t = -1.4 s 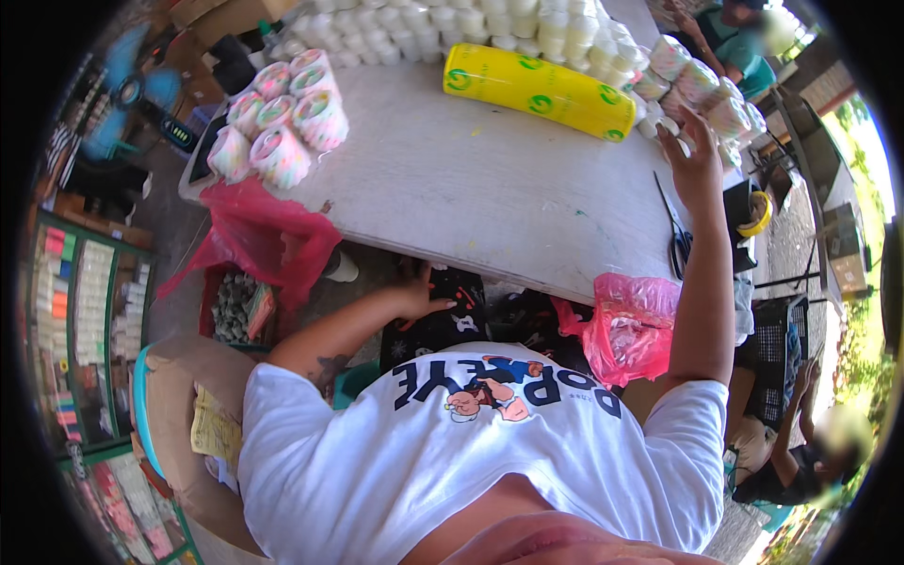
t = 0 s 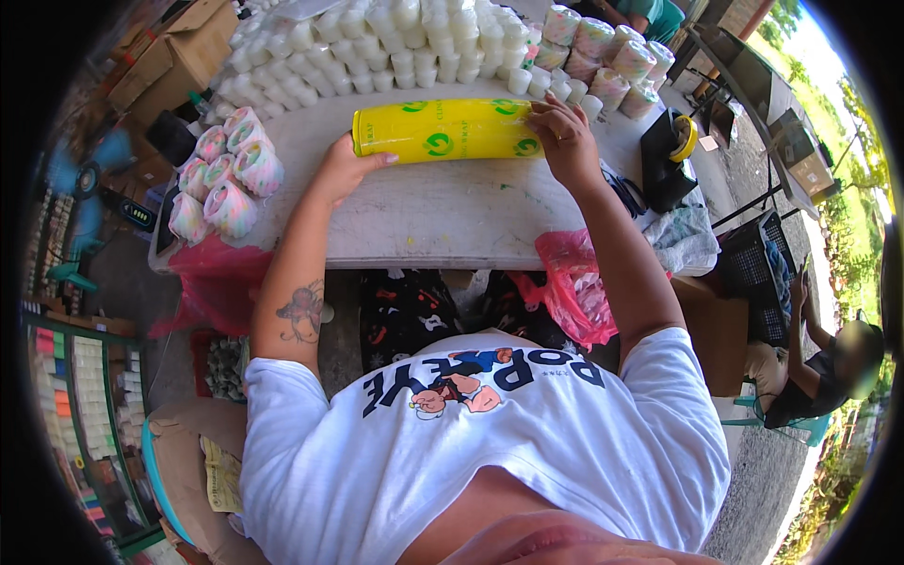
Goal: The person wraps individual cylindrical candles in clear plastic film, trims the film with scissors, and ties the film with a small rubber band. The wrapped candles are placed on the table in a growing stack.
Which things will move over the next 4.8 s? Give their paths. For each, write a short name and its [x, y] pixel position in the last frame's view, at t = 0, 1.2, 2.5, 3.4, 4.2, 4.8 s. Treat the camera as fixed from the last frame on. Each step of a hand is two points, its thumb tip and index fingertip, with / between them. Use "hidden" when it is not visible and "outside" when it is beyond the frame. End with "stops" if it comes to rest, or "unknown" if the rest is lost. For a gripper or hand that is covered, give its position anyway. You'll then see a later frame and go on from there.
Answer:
yellow roll of plastic film: [449, 130] [451, 130] [446, 124] [445, 118] [444, 114] [469, 150]
clear plastic film sheet: hidden hidden [485, 97] [474, 95] [459, 95] [476, 55]
left hand: [391, 156]/[375, 125] [493, 106]/[491, 103] [438, 111]/[432, 105] [417, 101]/[407, 97] [391, 104]/[384, 97] [411, 39]/[402, 42]
right hand: [536, 123]/[533, 113] [537, 94]/[543, 91] [532, 86]/[537, 85] [532, 79]/[535, 80] [531, 79]/[534, 79] [565, 17]/[560, 25]

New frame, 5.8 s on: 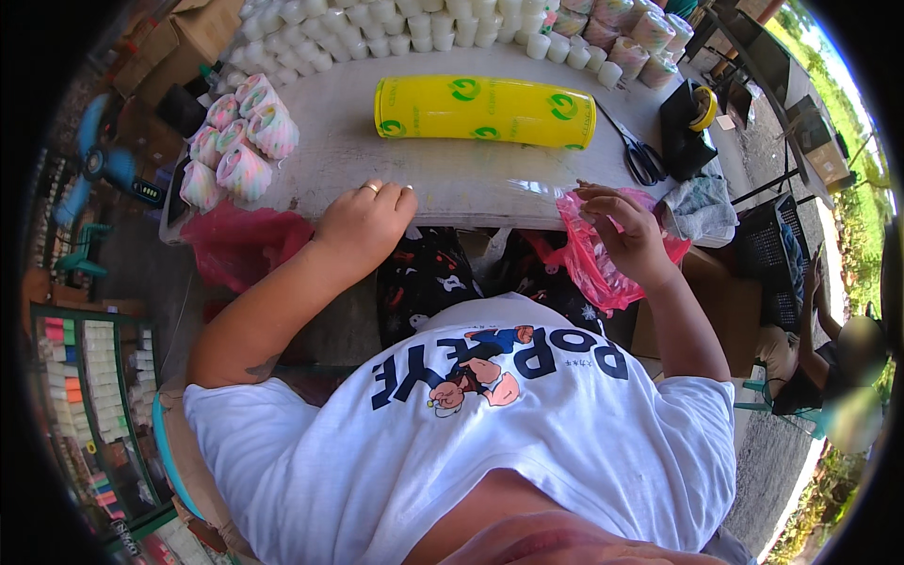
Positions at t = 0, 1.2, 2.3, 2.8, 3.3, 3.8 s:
pastel swirled candle: [273, 131] [273, 131] [485, 163] [492, 155] [496, 165] [496, 165]
clear plastic film sheet: [492, 184] [465, 175] [458, 179] [462, 180] [479, 187] [481, 192]
left hand: [391, 217]/[403, 195] [528, 247]/[559, 239] [511, 244]/[541, 238] [512, 248]/[541, 240] [398, 232]/[414, 221] [380, 225]/[386, 216]
right hand: [588, 222]/[584, 209] [404, 118]/[418, 55] [488, 197]/[485, 123] [500, 186]/[484, 127] [553, 235]/[550, 202] [575, 232]/[566, 209]

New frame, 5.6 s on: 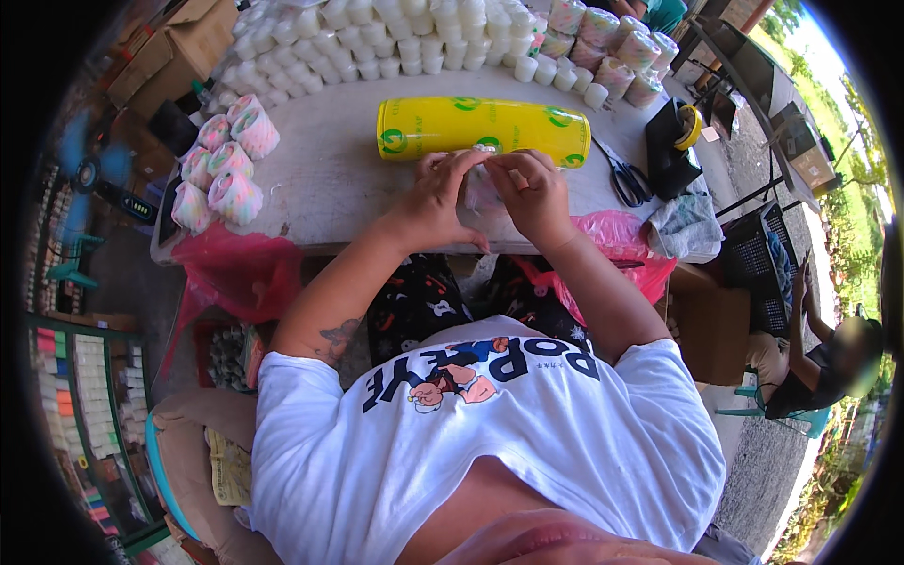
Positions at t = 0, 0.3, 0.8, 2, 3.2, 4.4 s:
yellow roll of plastic film: [483, 127] [483, 127] [483, 127] [476, 108] [484, 104] [453, 81]
pastel swirled candle: [487, 194] [494, 187] [486, 173] [483, 167] [488, 170] [482, 180]
black-handled scissors: [621, 174] [621, 174] [621, 174] hidden hidden [659, 209]
clear plastic film sheet: [487, 188] [494, 186] [491, 175] [501, 166] [509, 165] [495, 168]
left hand: [488, 240]/[486, 151] [501, 207]/[498, 144] [486, 156]/[471, 83] [480, 184]/[475, 145] [498, 200]/[496, 143] [491, 208]/[489, 151]
right hand: [492, 172]/[495, 164] [498, 176]/[494, 159] [484, 201]/[478, 142] [490, 94]/[490, 69] [506, 117]/[483, 91] [662, 238]/[661, 218]

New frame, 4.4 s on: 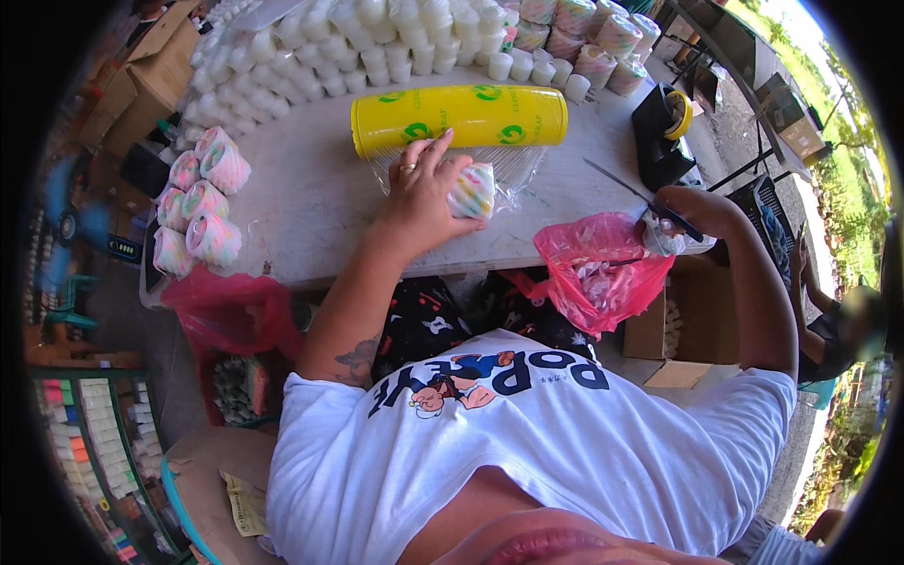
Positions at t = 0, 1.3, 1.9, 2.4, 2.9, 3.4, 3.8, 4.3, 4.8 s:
pastel swirled candle: [465, 191] [472, 208] [477, 225] [479, 218] [473, 217] [437, 203] [462, 212] [461, 245] [449, 278]
black-handled scissors: [653, 203] [417, 139] [616, 172] stops
clear plastic film sheet: [477, 179] [464, 193] [475, 211] [486, 213] [485, 214] [453, 199] [462, 209] [463, 243] [449, 274]
left hand: [477, 222]/[469, 161] [483, 239]/[470, 185] [484, 255]/[474, 224] [485, 252]/[490, 212] [479, 253]/[479, 185] [448, 231]/[451, 181] [450, 218]/[470, 218] [463, 291]/[480, 199] [413, 288]/[466, 240]
right hand: [658, 234]/[656, 213] [436, 166]/[441, 142] [563, 144]/[581, 121] [510, 191]/[498, 188] [549, 193]/[534, 179] [578, 181]/[559, 184] [505, 209]/[485, 247] [517, 251]/[503, 239] [510, 253]/[489, 239]

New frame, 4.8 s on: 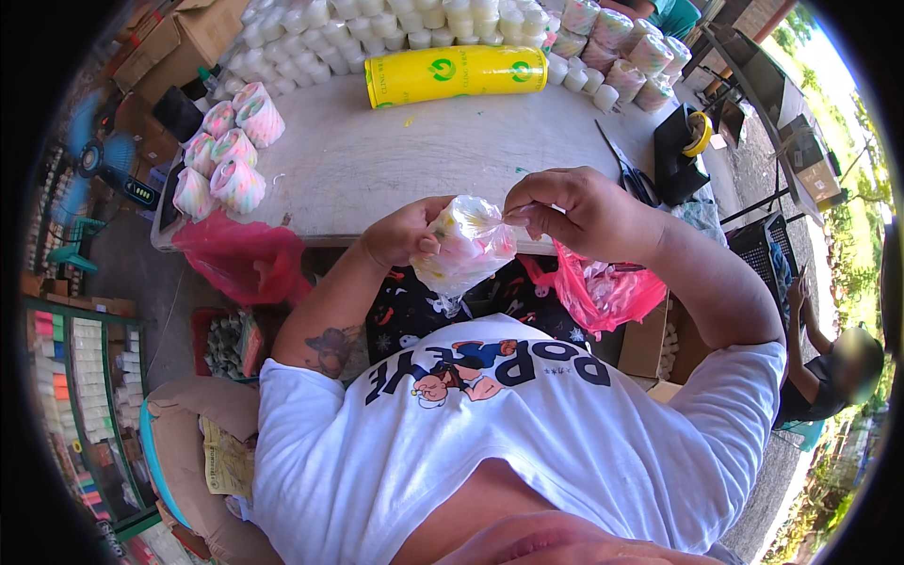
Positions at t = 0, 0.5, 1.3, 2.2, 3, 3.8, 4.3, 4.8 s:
pastel swirled candle: [465, 247] [464, 244] [490, 214] [517, 223] [529, 220] [535, 217] [506, 200] [498, 195]
clear plastic film sheet: [466, 242] [464, 241] [493, 211] [519, 221] [533, 218] [532, 206] [506, 196] [502, 185]
left hand: [431, 248]/[485, 218] [449, 240]/[489, 196] [493, 258]/[496, 212] [518, 259]/[521, 213] [531, 264]/[521, 190] [515, 254]/[554, 244] [497, 205]/[503, 174] [510, 171]/[507, 140]
right hand: [527, 228]/[509, 212] [528, 244]/[494, 216] [563, 200]/[545, 158] [700, 154]/[694, 159] [623, 217]/[621, 216] [595, 194]/[523, 186] [507, 241]/[504, 165] [515, 190]/[522, 167]

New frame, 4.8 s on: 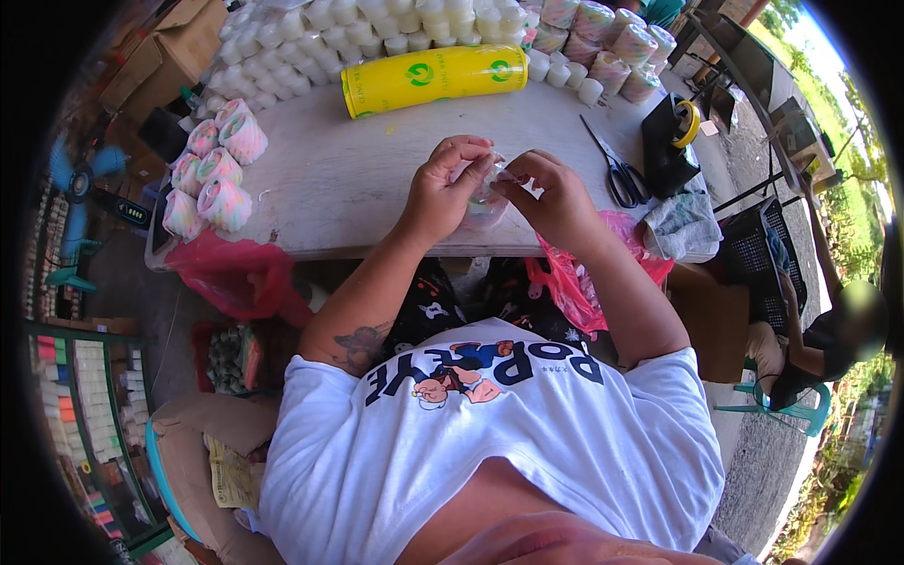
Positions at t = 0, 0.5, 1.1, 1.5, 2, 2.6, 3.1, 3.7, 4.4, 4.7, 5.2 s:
pastel swirled candle: [483, 199] [498, 202] [513, 215] [529, 224] [527, 214] [506, 185] [500, 190] [491, 192] [491, 190] [495, 189] [500, 192]
clear plastic film sheet: [486, 189] [499, 192] [506, 206] [523, 215] [522, 206] [506, 183] [500, 187] stops
left hand: [494, 174]/[489, 143] [511, 186]/[515, 169] [481, 180]/[512, 168] [482, 178]/[492, 171] [488, 165]/[492, 154] [499, 170]/[502, 162] [496, 173]/[490, 169] [491, 173]/[486, 169] [498, 223]/[491, 173] [501, 220]/[496, 172] [505, 220]/[496, 170]
right hand: [499, 194]/[506, 170] [516, 167]/[517, 159] [562, 208]/[508, 188] [598, 242]/[546, 152] [601, 226]/[552, 162] [494, 230]/[513, 138] [485, 232]/[514, 163] [694, 156]/[687, 169] [689, 187]/[685, 182] [687, 190]/[684, 184] [508, 164]/[505, 157]

